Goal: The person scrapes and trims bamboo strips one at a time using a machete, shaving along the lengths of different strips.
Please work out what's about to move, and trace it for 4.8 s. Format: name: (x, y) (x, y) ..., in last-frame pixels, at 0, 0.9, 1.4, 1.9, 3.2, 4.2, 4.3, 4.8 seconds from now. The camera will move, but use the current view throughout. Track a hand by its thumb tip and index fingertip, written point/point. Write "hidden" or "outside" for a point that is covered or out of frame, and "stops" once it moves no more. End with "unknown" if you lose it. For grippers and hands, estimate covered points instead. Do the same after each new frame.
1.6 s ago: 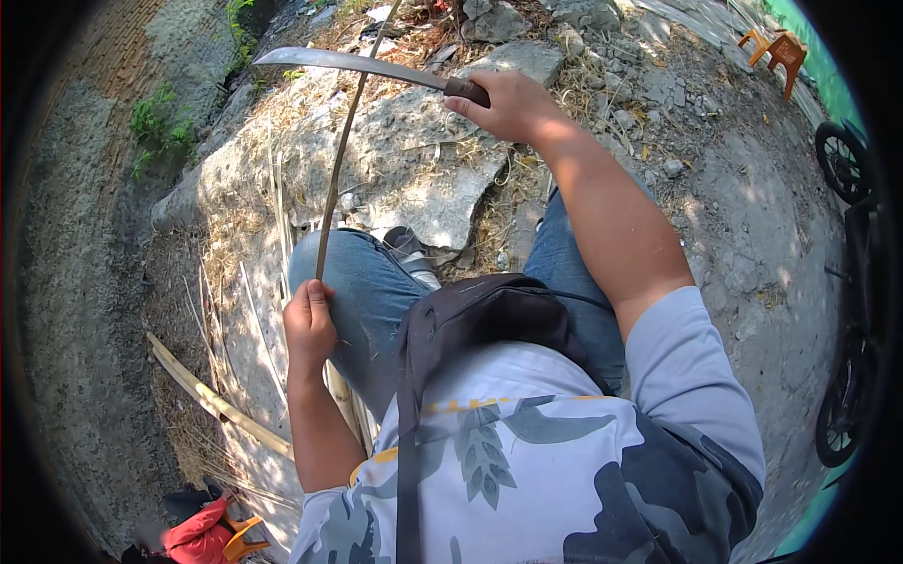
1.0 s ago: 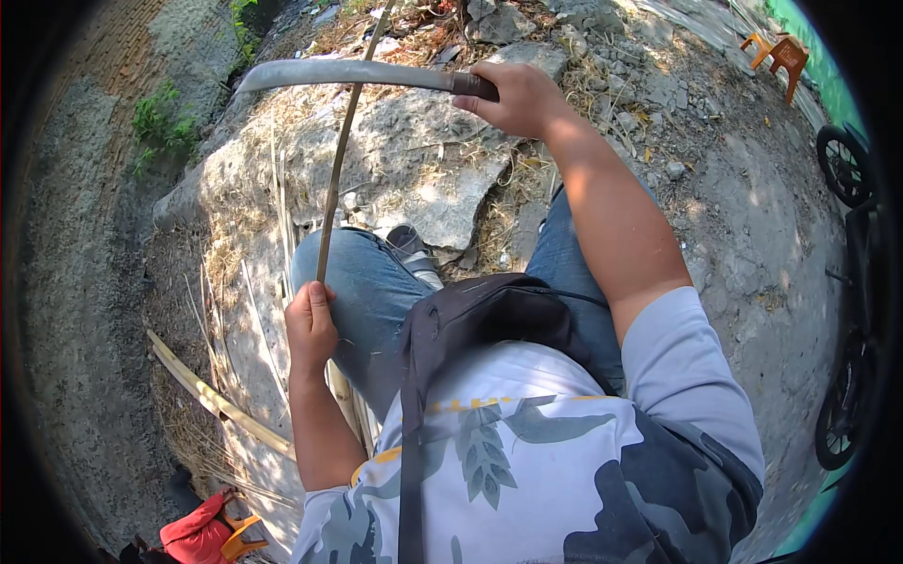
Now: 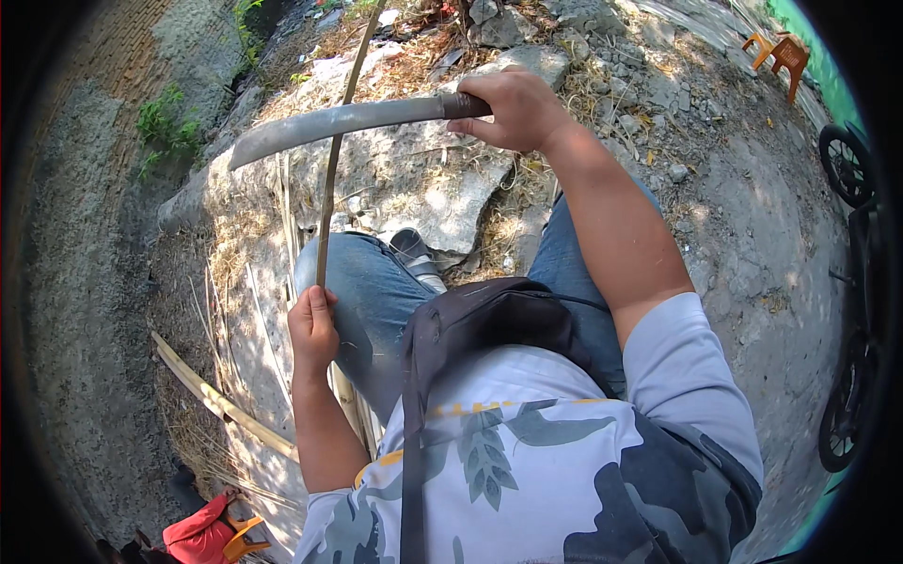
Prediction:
machete with dark handle: (364, 116) (600, 19) (587, 39) (587, 43) (648, 18) (664, 93) (662, 94) (656, 78)
thin brownish bamboo strip: (334, 148) (219, 188) (290, 313) stops
left hand: (314, 288)/(333, 303) (264, 346)/(280, 348) (238, 395)/(242, 396) outside/(379, 554) (274, 312)/(282, 321) (412, 418)/(396, 418) (415, 425)/(402, 423) (413, 432)/(398, 436)
right hand: (449, 135)/(471, 109) (591, 40)/(572, 66) (585, 43)/(569, 67) (586, 41)/(573, 68) (648, 35)/(629, 57) (660, 79)/(658, 91) (656, 78)/(655, 89) (649, 72)/(650, 87)

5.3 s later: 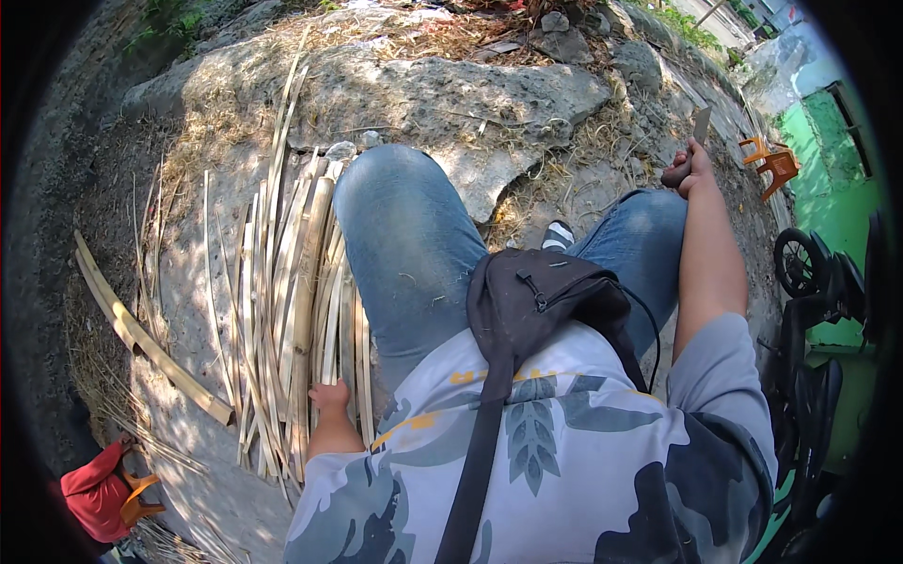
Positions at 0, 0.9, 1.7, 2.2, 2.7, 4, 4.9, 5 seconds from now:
left hand: (341, 381)/(314, 385) (342, 373)/(315, 368) (342, 368)/(313, 364) (341, 367)/(309, 363) (334, 362)/(309, 362) (333, 372)/(332, 377) (346, 358)/(336, 363) (347, 358)/(339, 363)

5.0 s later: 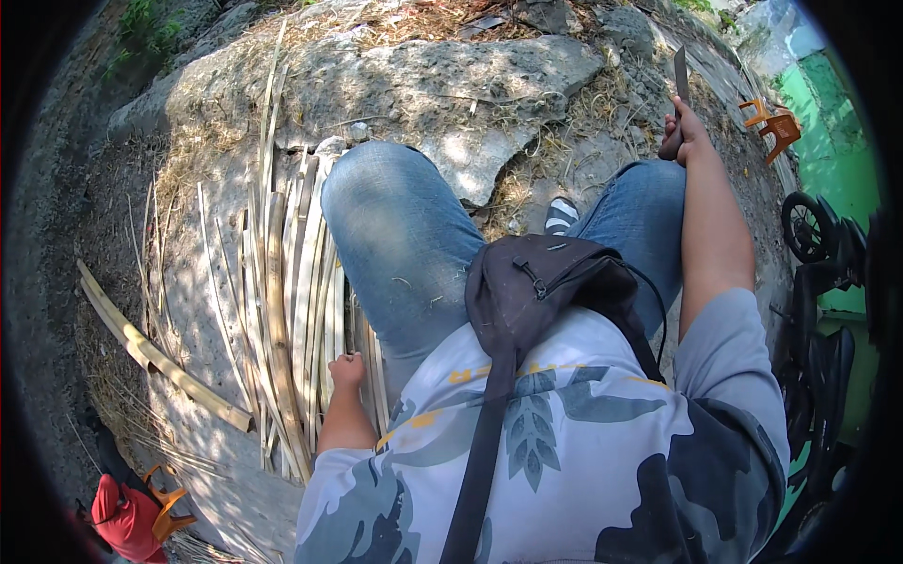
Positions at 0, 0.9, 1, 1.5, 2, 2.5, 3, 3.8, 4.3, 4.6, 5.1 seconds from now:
machete with dark handle: (680, 99) (677, 99) (677, 100) (676, 99) (670, 98) (662, 94) (656, 88) (674, 102) stops
narrow tan bamboo strip: hidden hidden hidden (343, 317) (334, 312) (295, 307) (264, 285) hidden hidden hidden hidden
left hand: (358, 354)/(351, 360) (355, 355)/(355, 360) (357, 355)/(357, 361) (347, 354)/(336, 347) (343, 353)/(333, 354) (320, 371)/(323, 384) (303, 364)/(311, 375) (340, 336)/(315, 335) (352, 339)/(327, 336) (357, 343)/(335, 339) (353, 348)/(341, 345)
right hand: (671, 94)/(671, 113) (671, 92)/(669, 111) (671, 92)/(669, 111) (668, 94)/(668, 109) (662, 93)/(663, 106) (654, 89)/(653, 107) (647, 91)/(644, 101) (669, 93)/(665, 110) stops

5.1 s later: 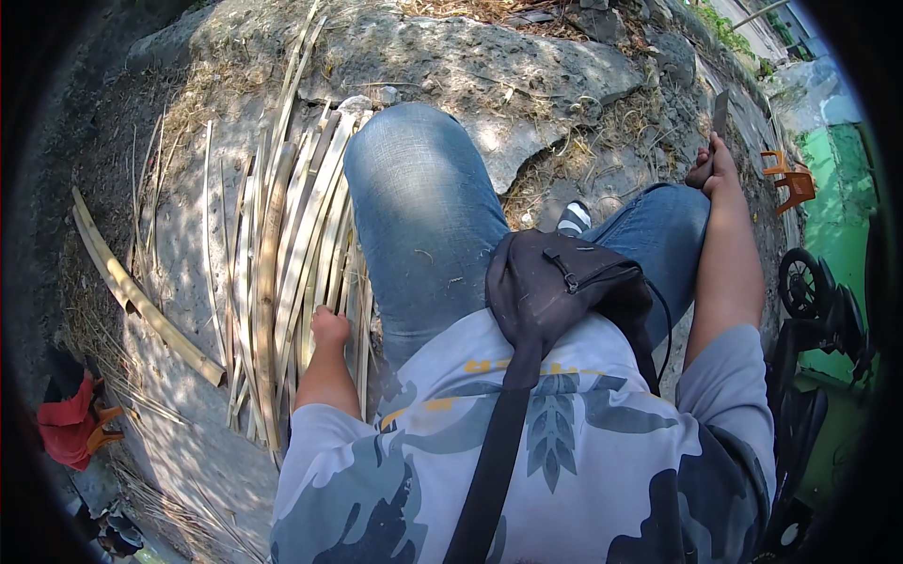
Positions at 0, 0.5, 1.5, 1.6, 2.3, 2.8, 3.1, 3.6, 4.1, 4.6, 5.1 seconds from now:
machete with dark handle: (715, 137) (715, 137) (705, 113) (704, 108) (564, 1) (473, 71) (496, 38) (538, 5) (497, 32) (568, 33) (543, 36)
long pale bamboo strip: (339, 268) (334, 274) (273, 246) (266, 230) (416, 90) (466, 57) (471, 39) (476, 37) (484, 42) (435, 126) (416, 156)
left hand: (341, 314)/(329, 309) (344, 315)/(338, 318) (299, 323)/(302, 340) (288, 317)/(291, 334) (386, 180)/(367, 209) (400, 172)/(377, 203) (398, 171)/(377, 201) (398, 174)/(379, 201) (407, 176)/(387, 199) (413, 178)/(385, 201) (417, 185)/(386, 206)
right hand: (711, 126)/(703, 144) (712, 127)/(704, 144) (695, 114)/(690, 129) (692, 111)/(688, 127) (627, 103)/(634, 93) (566, 121)/(577, 109) (575, 117)/(581, 104) (600, 95)/(608, 86) (588, 95)/(595, 87) (602, 102)/(610, 99) (601, 116)/(610, 104)

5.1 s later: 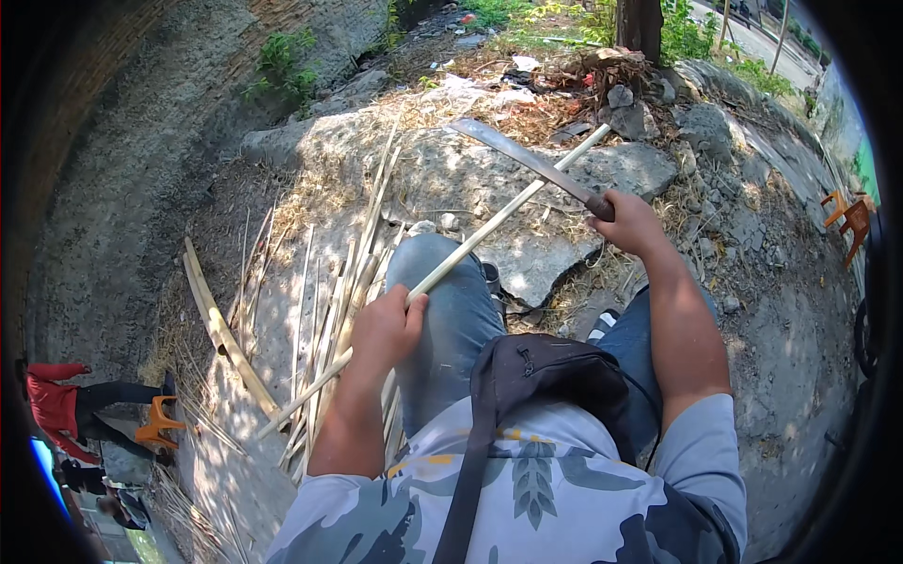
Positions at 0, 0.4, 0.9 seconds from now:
machete with dark handle: (533, 162) (532, 169) (501, 182)
long pale bamboo strip: (435, 275) (441, 269) (449, 250)
right hand: (594, 223)/(606, 209) (597, 225)/(605, 211) (568, 229)/(581, 219)

